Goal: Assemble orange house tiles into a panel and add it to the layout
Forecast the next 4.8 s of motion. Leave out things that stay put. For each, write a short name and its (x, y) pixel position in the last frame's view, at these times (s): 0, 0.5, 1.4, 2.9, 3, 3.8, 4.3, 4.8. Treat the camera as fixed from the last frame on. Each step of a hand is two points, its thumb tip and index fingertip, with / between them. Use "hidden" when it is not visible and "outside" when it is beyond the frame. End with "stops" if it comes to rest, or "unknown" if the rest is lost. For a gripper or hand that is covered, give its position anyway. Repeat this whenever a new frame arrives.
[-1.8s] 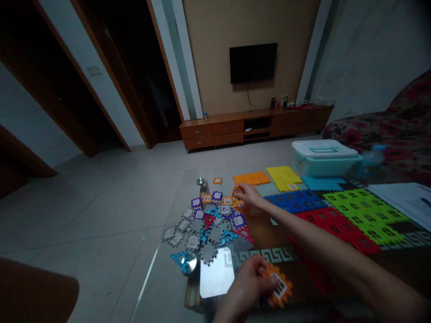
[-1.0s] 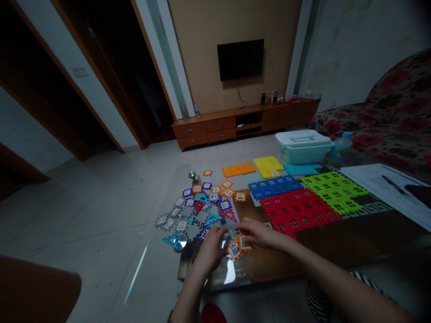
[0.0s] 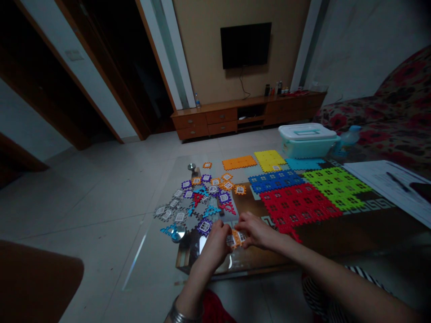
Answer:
orange window tile: (230, 240) hidden hidden hidden hidden hidden (207, 250) (209, 251)
orange window tile: (240, 189) (239, 188) (248, 235) (248, 240) (248, 239) (245, 239) (240, 240) (240, 241)
orange window tile: (228, 186) (228, 186) (228, 186) (228, 186) (228, 186) (233, 189) (236, 184) (252, 238)
left hand: (229, 250)/(231, 237) (229, 258)/(228, 236) (237, 252)/(234, 235) (236, 253)/(234, 235) (236, 254)/(235, 233) (244, 258)/(237, 236) (236, 253)/(233, 235) (241, 250)/(239, 233)
right hand: (242, 249)/(238, 235) (234, 210)/(232, 201) (245, 244)/(243, 233) (251, 248)/(244, 238) (251, 247)/(240, 234) (235, 196)/(234, 191) (232, 187)/(234, 188) (248, 230)/(239, 229)

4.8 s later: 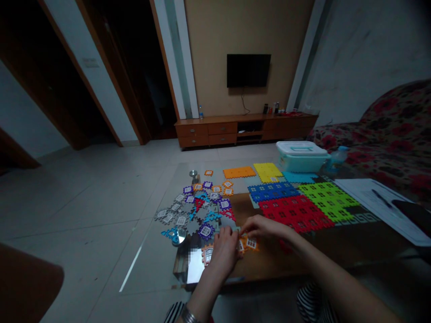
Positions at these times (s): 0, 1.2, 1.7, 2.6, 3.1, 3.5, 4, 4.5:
orange window tile: (209, 256) (208, 254) (208, 254) (209, 256) (212, 252) (209, 245) (213, 241) (216, 237)
orange window tile: (240, 247) (238, 244) (239, 244) hidden hidden hidden (230, 223) (237, 222)
orange window tile: (251, 243) (250, 241) (250, 241) (250, 243) (251, 237) (246, 227) (245, 216) (246, 215)
orange window tile: (228, 191) (228, 191) (228, 191) (232, 196) (247, 224) (246, 218) (244, 214) (228, 249)
left hand: (240, 256)/(239, 239) (240, 256)/(238, 239) (240, 255)/(238, 240) (245, 258)/(240, 240) (245, 251)/(241, 236) (241, 239)/(239, 224) (223, 235)/(223, 217) (213, 249)/(216, 236)
right hand: (248, 235)/(239, 234) (253, 250)/(246, 239) (247, 255)/(244, 241) (234, 193)/(232, 193) (249, 227)/(243, 217) (249, 226)/(244, 214) (246, 221)/(240, 207) (231, 258)/(221, 248)

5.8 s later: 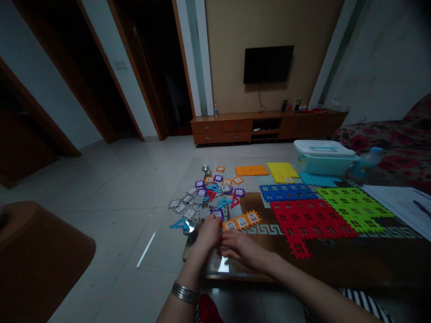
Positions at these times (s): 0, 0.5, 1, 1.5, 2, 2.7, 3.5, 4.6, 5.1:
orange window tile: (242, 222) (232, 226) (230, 226) (242, 220) hidden hidden hidden (241, 221) (241, 221)
orange window tile: (253, 217) (242, 221) (248, 216) stops
orange window tile: (228, 182) (228, 183) (229, 184) (243, 195) (238, 228) (237, 240) (237, 239) (238, 242) (239, 242)
left hand: (219, 230)/(223, 227) (232, 259)/(233, 229) (227, 257)/(232, 228) (231, 243)/(230, 216) (220, 220)/(223, 211) (225, 246)/(229, 231) (224, 245)/(229, 231) (235, 234)/(228, 222) (235, 235)/(228, 222)

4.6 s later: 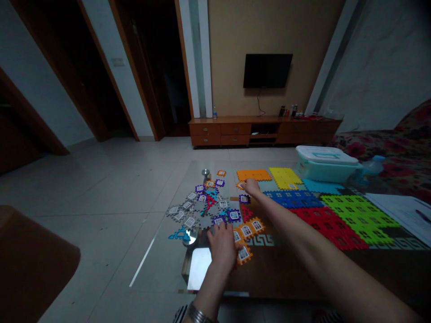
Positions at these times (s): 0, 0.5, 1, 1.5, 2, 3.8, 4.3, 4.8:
orange window tile: (241, 185) (240, 186) (239, 188) (254, 226) (254, 243) hidden (257, 246) hidden
orange window tile: (209, 184) (209, 184) (209, 184) (209, 184) (209, 184) hidden (264, 229) (261, 236)
left hand: (240, 246)/(232, 232) (241, 247)/(233, 232) (242, 246)/(233, 229) (246, 261)/(241, 242) (246, 255)/(240, 238) (251, 251)/(254, 240) (249, 254)/(252, 242) (252, 258)/(255, 241)

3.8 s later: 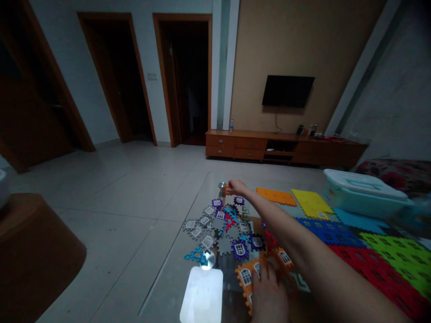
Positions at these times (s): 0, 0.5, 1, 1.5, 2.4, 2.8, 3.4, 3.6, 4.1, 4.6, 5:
orange window tile: (246, 276) (244, 275) (243, 274) (244, 273) (246, 279) (246, 280) (251, 265) (254, 266) (259, 269) (258, 269) (256, 266)
orange window tile: (259, 269) hidden hidden hidden (261, 273) (261, 273) (268, 267) (271, 265) stops
orange window tile: hidden (275, 264) (274, 261) (275, 261) (278, 268) (277, 270) (283, 265) (285, 263) (286, 260) (286, 261) (285, 258)
orange window tile: (284, 257) (287, 258) (287, 256) (288, 256) hidden hidden hidden hidden (300, 258) stops
orange window tile: hidden hidden hidden hidden (251, 305) hidden hidden hidden (264, 289) stops
orange window tile: hidden (288, 285) hidden hidden hidden hidden hidden (297, 287) (297, 281) (296, 281) (295, 278)
orange window tile: hidden (296, 264) (290, 273) (293, 273) hidden hidden hidden hidden (311, 278) (310, 277) (308, 274)
orange window tile: (241, 188) (241, 188) (241, 188) (241, 188) (240, 187) (255, 207) (294, 258) (299, 265) (269, 319) (270, 321) (267, 318)
left hand: (280, 290)/(281, 276) (279, 295)/(282, 279) (282, 301)/(285, 278) (283, 300)/(286, 277) (287, 294)/(285, 283) (286, 292)/(282, 282) (281, 304)/(287, 271) (263, 301)/(269, 270) (256, 297)/(264, 281) (259, 302)/(261, 283) (258, 301)/(259, 277)

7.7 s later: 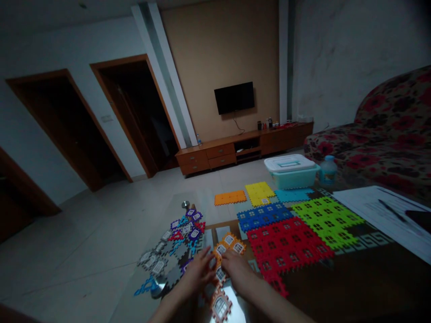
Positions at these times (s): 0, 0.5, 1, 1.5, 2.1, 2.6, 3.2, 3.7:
orange window tile: (221, 249) (212, 242) (216, 231) stops
orange window tile: (229, 240) (212, 230) (216, 221) (216, 220) (218, 223) stops
orange window tile: hidden (222, 241) (226, 229) stops
orange window tile: (238, 247) (222, 230) (225, 220) stops
orange window tile: hidden (223, 221) (224, 213) stops
orange window tile: (221, 306) (232, 256) (239, 237) (240, 235) (241, 239) stops
plain gray tile: hidden (176, 282) (176, 282) (176, 282) (176, 282) (176, 282) (178, 284) (189, 295)
left hand: (210, 277)/(215, 257) (222, 250)/(214, 240) (231, 233)/(219, 229) (231, 233)/(221, 229) unknown
right hand: (225, 266)/(219, 268) (246, 268)/(238, 264) (247, 271)/(238, 266) (244, 271)/(237, 265) unknown

